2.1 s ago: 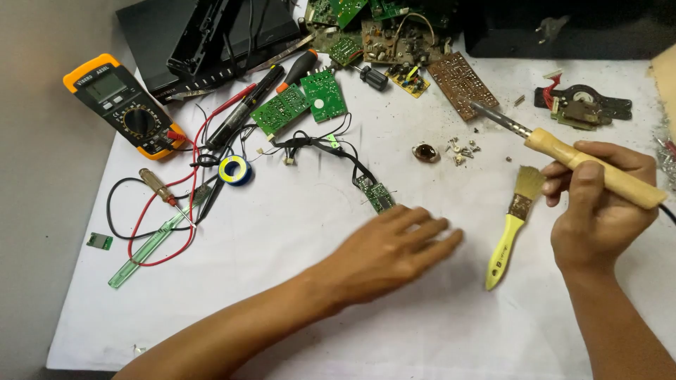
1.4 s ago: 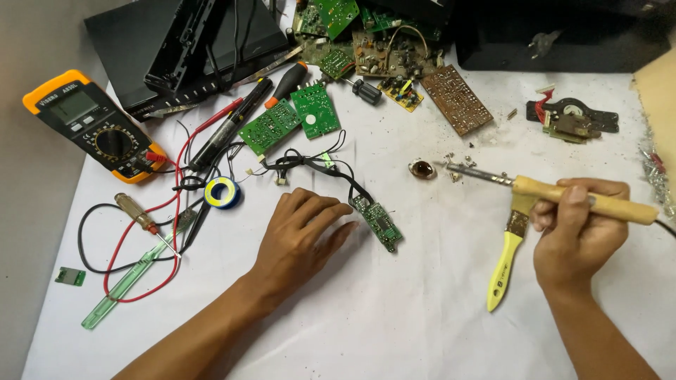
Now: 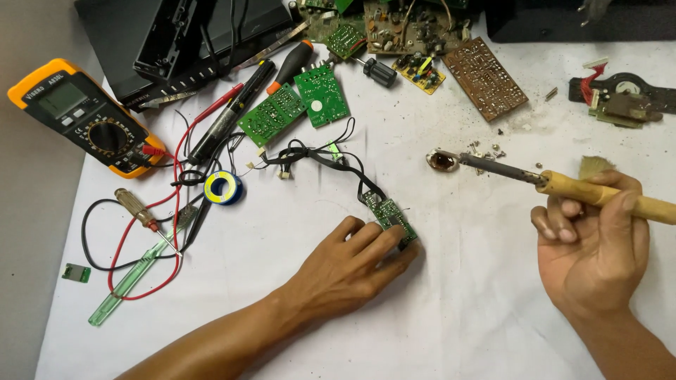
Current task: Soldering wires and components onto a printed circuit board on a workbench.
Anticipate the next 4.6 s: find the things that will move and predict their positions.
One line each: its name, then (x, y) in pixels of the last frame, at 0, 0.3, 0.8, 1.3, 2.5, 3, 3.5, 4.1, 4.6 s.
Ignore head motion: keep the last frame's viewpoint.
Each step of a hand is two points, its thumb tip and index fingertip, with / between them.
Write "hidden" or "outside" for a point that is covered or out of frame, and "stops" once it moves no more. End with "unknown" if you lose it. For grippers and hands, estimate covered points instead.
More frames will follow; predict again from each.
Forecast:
soldering iron with wooden handle: (565, 187) (561, 187) (560, 197) (557, 198) (553, 197) (547, 195) (549, 196) stops
thin piece of solder wire: hidden (333, 206) (361, 212) (362, 208) (418, 154) stops
left hand: (394, 249)/(413, 246) (383, 246)/(390, 252) (364, 221)/(358, 205) (364, 213)/(355, 208) (408, 154)/(405, 149) stops
right hand: (626, 192)/(597, 185) (622, 193)/(598, 189) (609, 212)/(601, 206) (607, 205)/(599, 206) (583, 197)/(595, 194) (576, 197)/(594, 195) (575, 196)/(589, 193) (577, 199)/(591, 193) (575, 203)/(591, 199)

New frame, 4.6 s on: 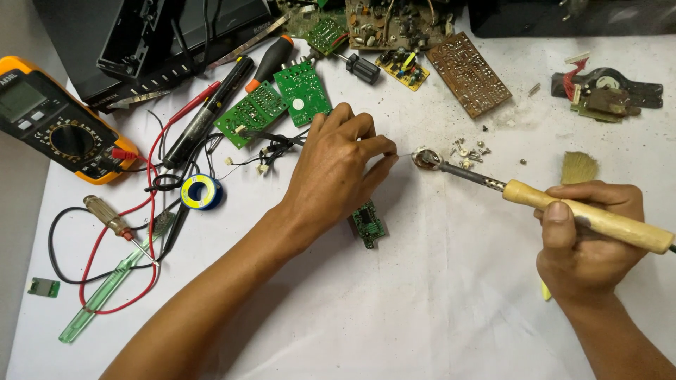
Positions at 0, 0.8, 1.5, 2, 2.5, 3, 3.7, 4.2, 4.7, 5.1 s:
right hand: (559, 199)/(575, 195) (575, 208)/(588, 195) (574, 207)/(589, 193) (568, 208)/(583, 197) (560, 208)/(572, 197) (553, 206)/(565, 197) (578, 204)/(592, 194) stops

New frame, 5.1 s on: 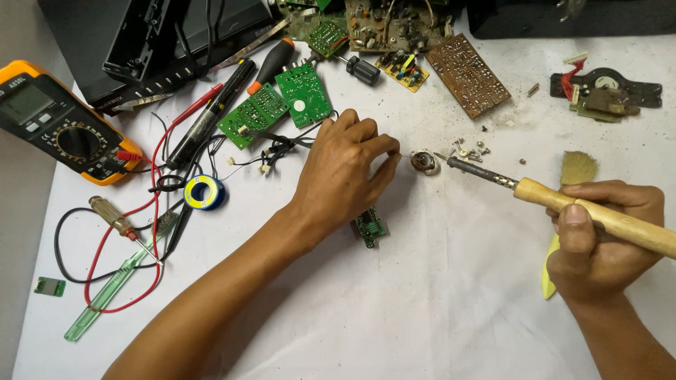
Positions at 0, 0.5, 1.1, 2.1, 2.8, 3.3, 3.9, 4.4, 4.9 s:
soldering iron with wooden handle: (544, 196) (545, 196) (555, 202) (520, 239) (507, 243) stops
thin piece of solder wire: (408, 155) (411, 149) (380, 183) (345, 223) stops
left hand: (397, 154)/(396, 150) (397, 146)/(396, 144) (358, 188)/(355, 186) (337, 229)/(335, 233) stops
right hand: (575, 201)/(588, 192) (576, 201)/(589, 192) (614, 202)/(591, 202) (559, 241)/(545, 239) (539, 235)/(540, 238) (534, 238)/(537, 239) (539, 237)/(539, 238) (534, 239)/(538, 240) (532, 238)/(536, 239)

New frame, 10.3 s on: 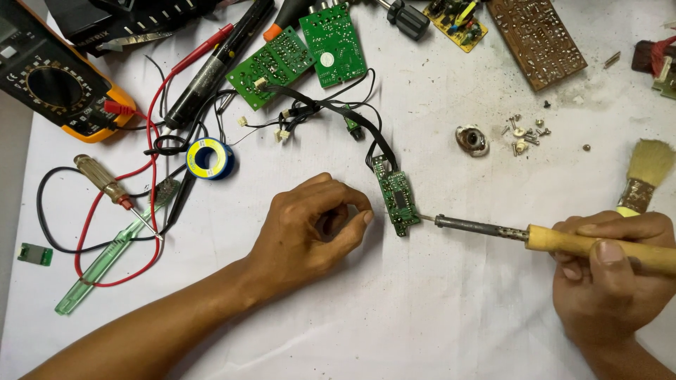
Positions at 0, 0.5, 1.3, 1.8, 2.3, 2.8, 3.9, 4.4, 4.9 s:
soldering iron with wooden handle: (559, 242) (556, 243) (556, 243) (556, 243) (562, 242) (564, 242) hidden hidden (662, 185)
thin piece of solder wire: (379, 212) (379, 213) (379, 212) (378, 211) (378, 209) (379, 214) (377, 194) stops
left hand: (370, 216)/(367, 216) (370, 217)/(368, 217) (372, 216)/(367, 216) (369, 214)/(367, 216) (368, 214)/(364, 216) (367, 217)/(365, 219) (358, 199)/(356, 197) stops

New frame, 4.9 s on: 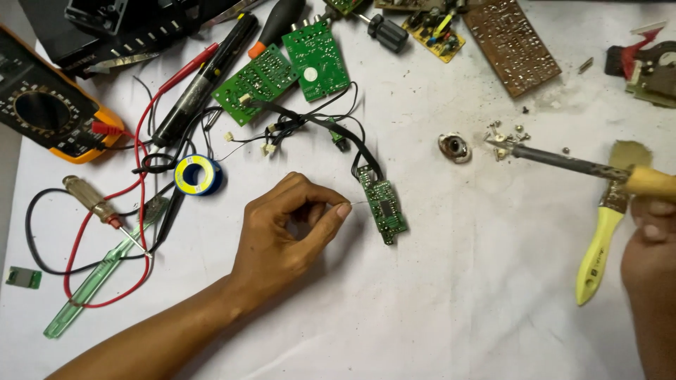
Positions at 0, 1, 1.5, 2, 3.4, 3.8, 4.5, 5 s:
soldering iron with wooden handle: (644, 182) (595, 185) (586, 185) (597, 187) (593, 188) (593, 189) stops
thin piece of solder wire: (360, 203) (361, 197) (362, 197) (374, 194) (436, 141) (438, 145) (440, 144) (445, 136)
left hand: (345, 209)/(343, 209) (346, 204)/(346, 204) (347, 205)/(345, 205) (353, 202)/(351, 202) (424, 138)/(417, 135) (428, 143)/(421, 140) (429, 143)/(422, 142) (428, 131)/(425, 130)
right hand: (656, 224)/(645, 229) (642, 181)/(639, 183) (624, 182)/(631, 182) (642, 184)/(636, 184) (633, 187)/(639, 187) (636, 187)/(635, 184) (633, 190)/(632, 188) (640, 192)/(641, 189)

